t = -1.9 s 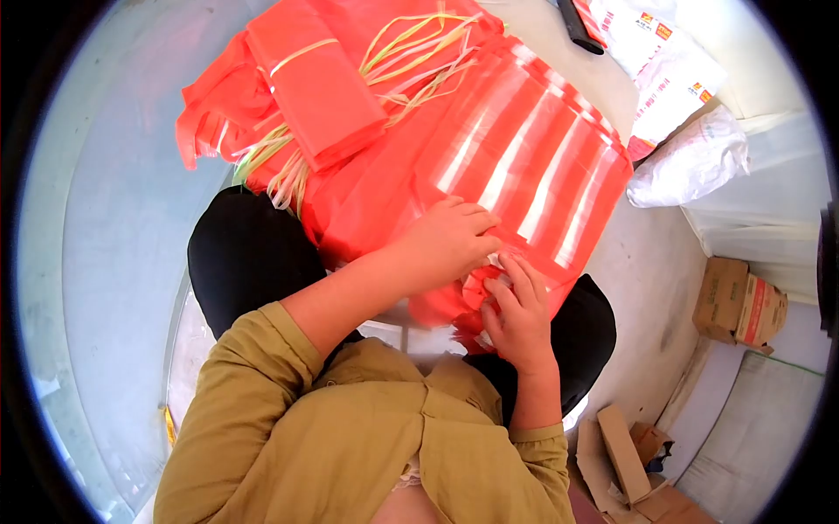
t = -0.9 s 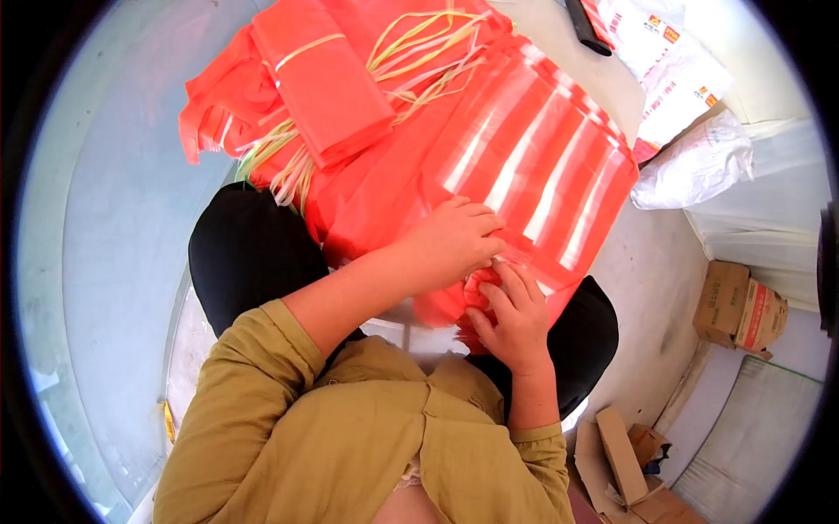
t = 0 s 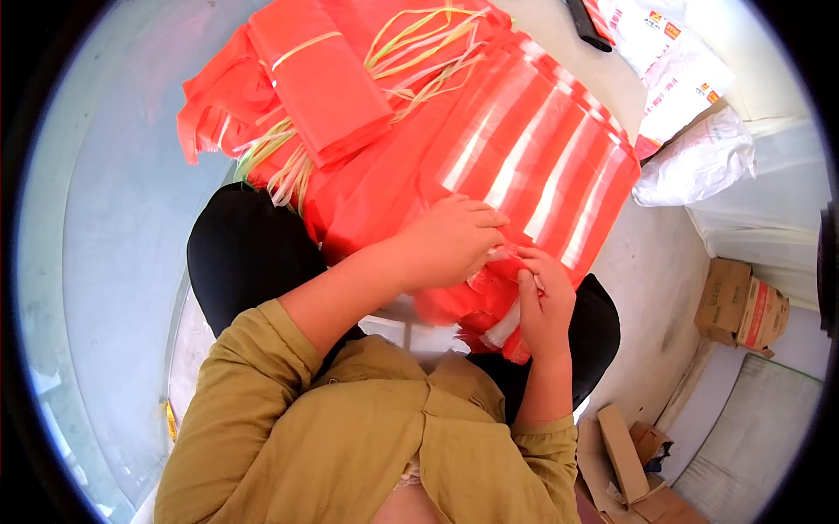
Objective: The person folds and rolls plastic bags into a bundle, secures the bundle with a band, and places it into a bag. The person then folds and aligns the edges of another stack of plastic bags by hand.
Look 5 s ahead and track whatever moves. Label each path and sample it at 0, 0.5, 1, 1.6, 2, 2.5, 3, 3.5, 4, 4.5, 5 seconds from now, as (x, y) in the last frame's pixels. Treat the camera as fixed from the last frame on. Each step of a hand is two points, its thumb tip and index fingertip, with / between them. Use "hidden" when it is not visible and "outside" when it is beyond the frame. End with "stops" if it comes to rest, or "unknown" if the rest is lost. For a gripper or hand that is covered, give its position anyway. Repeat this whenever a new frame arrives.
stack of red-and-white striped plastic bags: (531, 161) (534, 159) (535, 161) (535, 159) (525, 177) (514, 212) (517, 209) (518, 209) (512, 208) stops
left hand: (490, 255)/(499, 240) (491, 245)/(501, 236) (486, 257)/(505, 238) (485, 244)/(507, 229) (463, 252)/(476, 241) (440, 222)/(433, 211) (446, 200)/(432, 196) (444, 191)/(428, 187) (436, 182)/(419, 173) (405, 220)/(420, 193) (406, 205)/(432, 183)
right hand: (524, 271)/(523, 264) (529, 249)/(536, 236) (519, 269)/(518, 250) (532, 264)/(527, 237) (532, 278)/(523, 254) (548, 265)/(538, 263) (548, 247)/(544, 249) (566, 283)/(570, 271) (560, 289)/(560, 285) (536, 312)/(551, 282) (565, 305)/(560, 283)

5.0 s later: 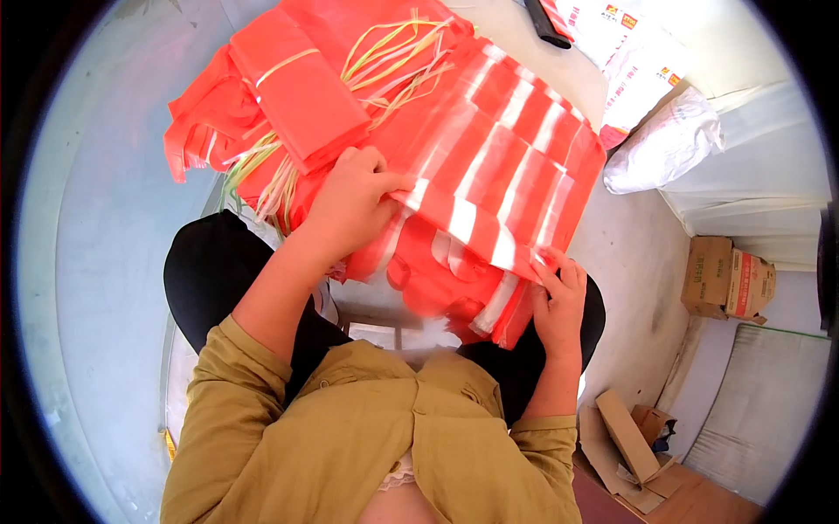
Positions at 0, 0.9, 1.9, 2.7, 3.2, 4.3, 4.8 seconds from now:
stack of red-and-white striped plastic bags: (482, 199) (478, 208) (477, 210) (476, 211) (476, 211) (476, 207) (471, 218)
left hand: (387, 201)/(410, 178) (406, 164)/(391, 146) (395, 192)/(400, 165) (394, 185)/(395, 169) (395, 183)/(396, 166) (402, 220)/(432, 196) (410, 199)/(405, 162)
right hand: (545, 283)/(538, 263) (543, 258)/(544, 242) (537, 253)/(544, 233) (542, 253)/(544, 239) (545, 251)/(546, 241) (525, 265)/(516, 237) (550, 253)/(545, 245)

